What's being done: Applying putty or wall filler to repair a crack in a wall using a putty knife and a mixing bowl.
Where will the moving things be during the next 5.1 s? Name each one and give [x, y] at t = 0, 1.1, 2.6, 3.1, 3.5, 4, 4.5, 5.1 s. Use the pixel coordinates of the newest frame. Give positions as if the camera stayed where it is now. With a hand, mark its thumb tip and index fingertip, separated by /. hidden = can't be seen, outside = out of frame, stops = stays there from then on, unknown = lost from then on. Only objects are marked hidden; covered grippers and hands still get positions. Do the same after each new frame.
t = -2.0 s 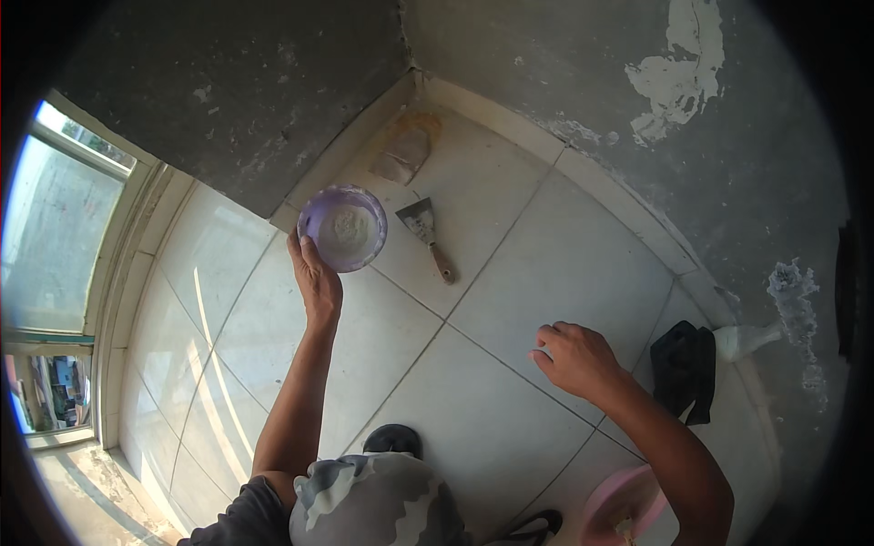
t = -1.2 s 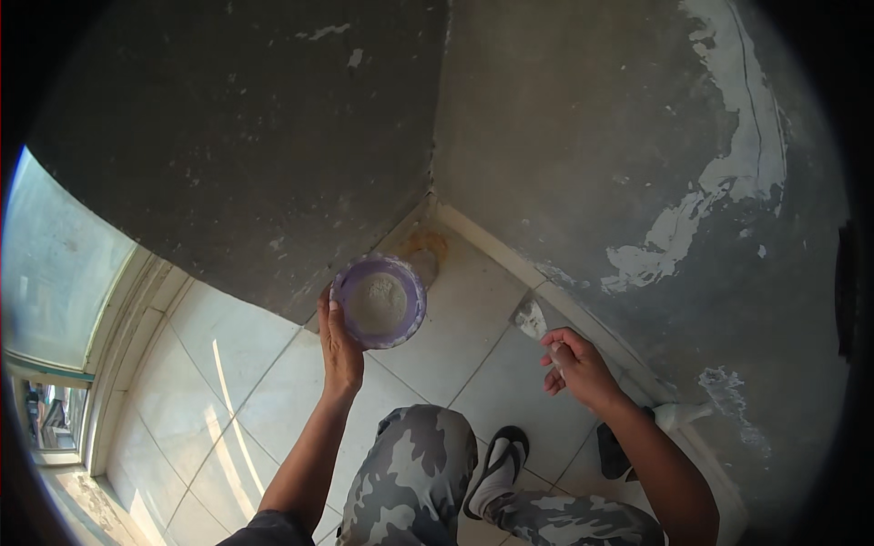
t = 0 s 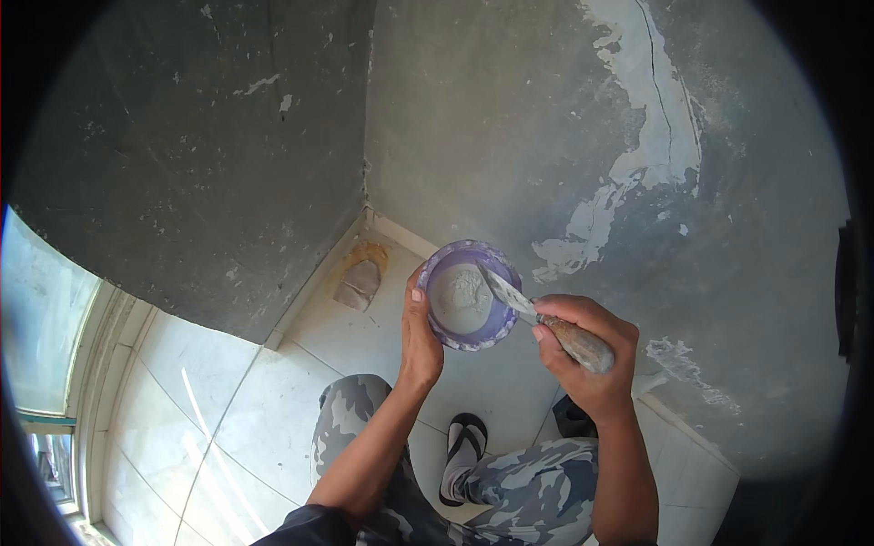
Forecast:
purple mixing bowl: [468, 295] [481, 320] [492, 316] [484, 320] [467, 313] [463, 314] [465, 317] [466, 321]
wooden-handled putty knife: [533, 313] [516, 353] [573, 332] [657, 300] [717, 223] [720, 173] [715, 181] [729, 203]
left hand: [410, 285]/[434, 263] [429, 315]/[445, 286] [436, 305]/[459, 287] [433, 305]/[454, 298] [417, 300]/[438, 294] [409, 301]/[434, 295] stops
right hand: [541, 334]/[545, 309] [526, 377]/[535, 355] [600, 332]/[593, 324] [676, 311]/[670, 303] [729, 224]/[728, 219] [734, 159]/[729, 169] [727, 174]/[725, 181] [741, 195]/[734, 201]

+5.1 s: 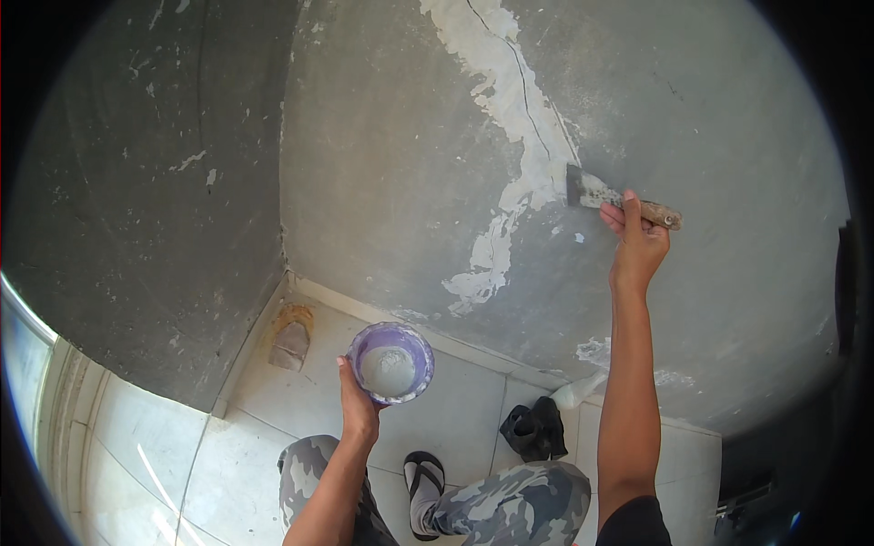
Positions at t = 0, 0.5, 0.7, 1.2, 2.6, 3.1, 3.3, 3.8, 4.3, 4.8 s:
wooden-handled putty knife: [615, 199] [604, 190] [577, 204] [573, 208] [615, 196] [601, 198] [572, 226] [559, 236] [522, 314] [440, 370]
left hand: [334, 356]/[362, 349] [337, 355]/[362, 348] [338, 356]/[361, 349] [334, 357]/[358, 351] [345, 356]/[369, 350] [351, 355]/[375, 351] [352, 356]/[375, 351] [348, 355]/[372, 348] [339, 356]/[374, 342] [350, 355]/[391, 343]
right hand: [627, 189]/[622, 196] [616, 196]/[625, 197] [571, 213]/[588, 213] [568, 219]/[572, 209] [622, 188]/[621, 189] [604, 210]/[615, 201] [570, 238]/[571, 226] [549, 247]/[552, 233] [544, 305]/[532, 300] [442, 374]/[442, 366]

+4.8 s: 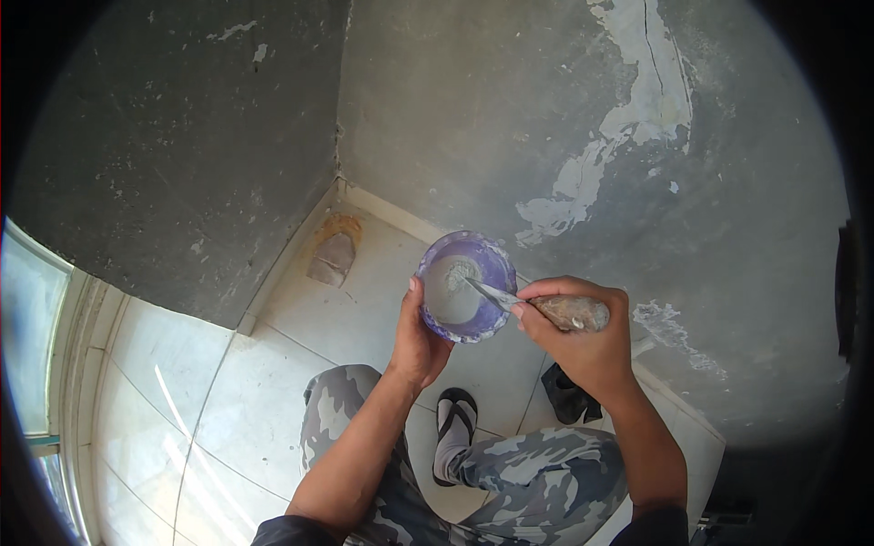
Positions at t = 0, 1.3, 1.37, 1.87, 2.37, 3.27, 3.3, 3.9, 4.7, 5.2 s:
purple mixing bowl: [464, 287] [486, 300] [485, 303] [488, 301] [475, 292] [454, 284] [453, 284] [443, 286] [432, 287] [415, 284]
wooden-handled putty knife: [522, 303] [529, 307] [522, 308] [530, 299] [560, 277] [669, 177] [666, 176] [656, 188] [611, 182] [633, 212]
left hand: [408, 272]/[454, 264] [448, 303]/[460, 261] [449, 306]/[461, 262] [466, 305]/[466, 264] [434, 285]/[457, 265] [405, 273]/[441, 265] [405, 273]/[441, 265] [394, 276]/[431, 267] [379, 279]/[420, 269] [362, 276]/[404, 263]
right hand: [523, 308]/[525, 298] [528, 288]/[536, 312] [521, 290]/[530, 315] [535, 273]/[526, 286] [587, 260]/[567, 266] [658, 199]/[662, 184] [654, 200]/[656, 185] [641, 210]/[642, 197] [602, 193]/[611, 179] [648, 232]/[648, 220]

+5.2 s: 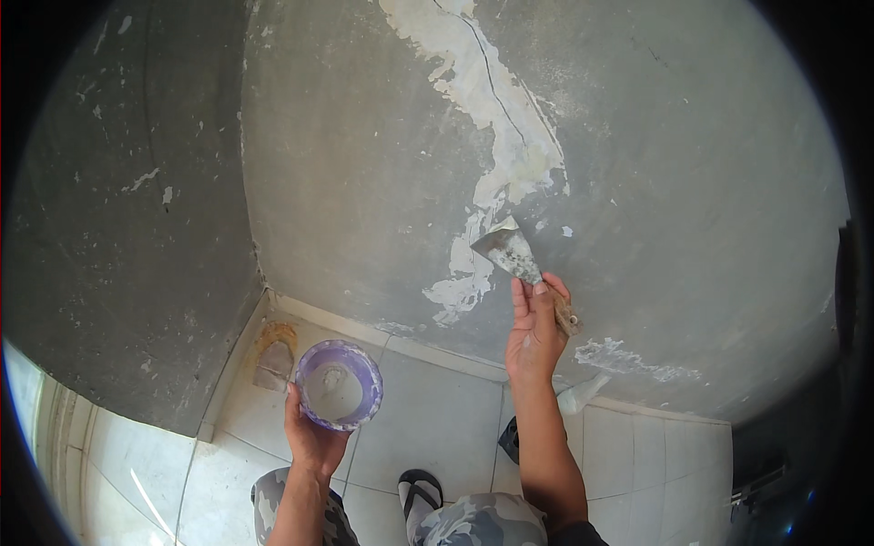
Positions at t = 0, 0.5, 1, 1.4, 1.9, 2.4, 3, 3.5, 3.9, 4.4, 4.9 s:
purple mixing bowl: [337, 385] [325, 384] [310, 354] [338, 315] [369, 329] [368, 320] [371, 316] [363, 313] [364, 312] [355, 310] [354, 310]
wooden-handled putty knife: [529, 272] [517, 292] [483, 347] [471, 329] [529, 278] [549, 218] [552, 210] [547, 219] [552, 205] [543, 221] [576, 209]
left hand: [286, 384]/[326, 367] [271, 386]/[311, 365] [251, 350]/[295, 333] [285, 280]/[330, 292] [331, 298]/[369, 308] [323, 290]/[365, 297] [327, 287]/[368, 296] [317, 284]/[360, 291] [315, 283]/[359, 291] [304, 280]/[350, 288] [305, 281]/[350, 289]
right hand: [547, 286]/[548, 273] [570, 325]/[540, 302] [505, 383]/[497, 357] [487, 366]/[477, 327] [532, 311]/[534, 276] [548, 245]/[540, 214] [555, 248]/[545, 205] [546, 259]/[541, 211] [554, 248]/[547, 200] [538, 265]/[535, 217] [566, 249]/[572, 198]

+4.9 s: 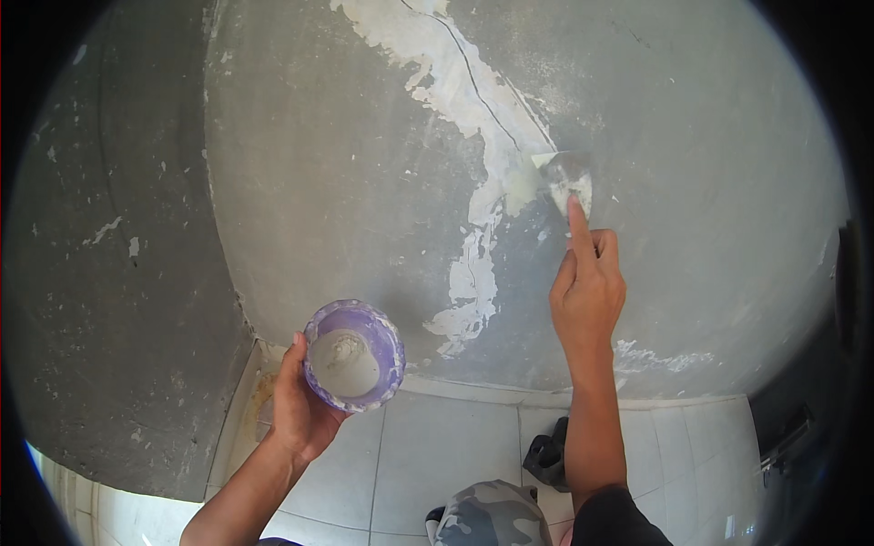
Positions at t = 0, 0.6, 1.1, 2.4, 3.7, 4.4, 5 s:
wooden-handled putty knife: [578, 212] [538, 265] [541, 250] [511, 277] [512, 282] stops
right hand: [572, 256]/[573, 200] [552, 302]/[539, 258] [548, 291]/[537, 244] [516, 315]/[513, 267] [509, 320]/[509, 269] [522, 313]/[512, 265] [530, 318]/[512, 276]

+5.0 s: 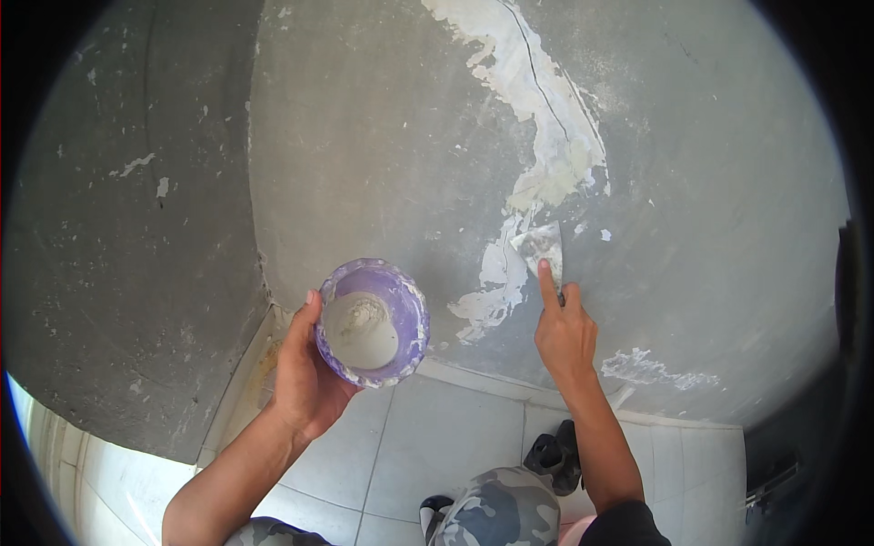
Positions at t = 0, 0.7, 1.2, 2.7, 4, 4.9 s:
purple mixing bowl: [371, 322] [364, 322] [373, 324] hidden [386, 343] [396, 349]
wooden-handled putty knife: [548, 272] [546, 226] [549, 224] [575, 217] [486, 368] [426, 374]
right hand: [555, 308]/[543, 263] [552, 273]/[542, 216] [549, 270]/[545, 214] [565, 255]/[578, 201] [500, 377]/[475, 343] [445, 405]/[429, 373]

